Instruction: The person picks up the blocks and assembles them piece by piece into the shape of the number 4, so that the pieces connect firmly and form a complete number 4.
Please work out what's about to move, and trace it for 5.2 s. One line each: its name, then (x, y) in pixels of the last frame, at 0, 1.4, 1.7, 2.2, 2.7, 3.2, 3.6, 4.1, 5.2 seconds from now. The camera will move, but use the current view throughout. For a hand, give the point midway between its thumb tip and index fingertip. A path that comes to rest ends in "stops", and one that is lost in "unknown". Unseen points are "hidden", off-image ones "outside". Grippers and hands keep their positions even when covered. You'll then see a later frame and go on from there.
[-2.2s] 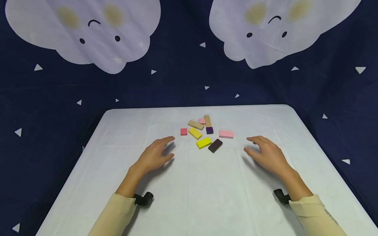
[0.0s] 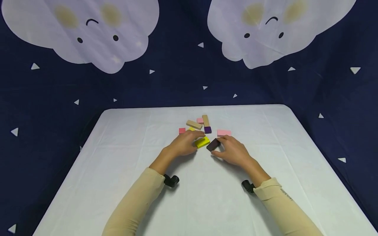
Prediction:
dark brown rectangular block: (213, 145) (214, 144) (213, 144) (214, 144) (214, 144) (216, 144) (216, 147) (212, 152) (205, 167)
right hand: (216, 146) (215, 145) (215, 145) (216, 145) (215, 145) (218, 143) (217, 146) (212, 152) (205, 168)

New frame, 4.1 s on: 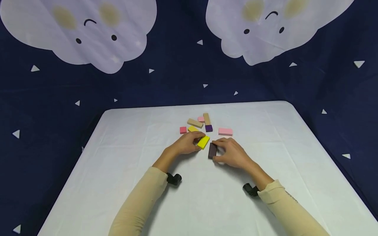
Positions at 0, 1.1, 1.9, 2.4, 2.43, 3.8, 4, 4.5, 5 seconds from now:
dark brown rectangular block: (213, 151) (206, 166) (205, 170) stops
right hand: (213, 151) (206, 167) (207, 171) (206, 171) (206, 171) (210, 147) (212, 141) (214, 133) (213, 129)

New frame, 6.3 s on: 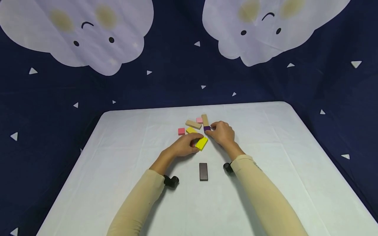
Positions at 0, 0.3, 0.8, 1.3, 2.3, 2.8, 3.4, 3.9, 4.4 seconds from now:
bright yellow rectangular block: (201, 144) (201, 144) (201, 144) (202, 144) (201, 147) (202, 150) stops
left hand: (202, 144) (202, 143) (202, 144) (202, 145) (201, 148) (202, 151) stops

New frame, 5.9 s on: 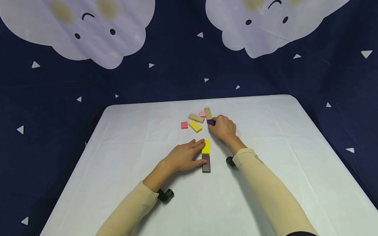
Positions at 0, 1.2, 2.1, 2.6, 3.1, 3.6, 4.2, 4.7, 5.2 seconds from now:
small purple square block: (211, 122) (211, 122) (211, 122) (211, 122) (211, 123) (207, 127) (204, 132) (205, 135) (205, 136)
right hand: (212, 122) (212, 122) (212, 122) (212, 122) (212, 122) (208, 125) (206, 131) (206, 135) (206, 135)

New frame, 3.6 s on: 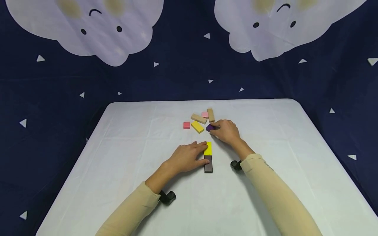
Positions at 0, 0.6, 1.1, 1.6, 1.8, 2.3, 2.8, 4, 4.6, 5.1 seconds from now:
small purple square block: (210, 128) (207, 133) (208, 136) stops
right hand: (211, 127) (209, 132) (208, 136) (209, 136) (209, 136) (208, 137) (208, 137) (208, 137) (208, 137) (218, 127)

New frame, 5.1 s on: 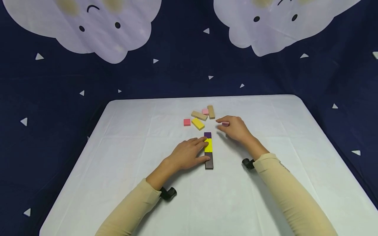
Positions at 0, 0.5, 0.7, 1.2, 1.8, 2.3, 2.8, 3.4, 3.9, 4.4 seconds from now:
long pink rectangular block: (226, 123) (226, 123) (226, 123) (229, 123) (229, 124) (228, 128) (224, 132) (220, 136) stops
right hand: (218, 124) (230, 121) (233, 121) (235, 123) (235, 124) (233, 128) (229, 133) (225, 136) stops

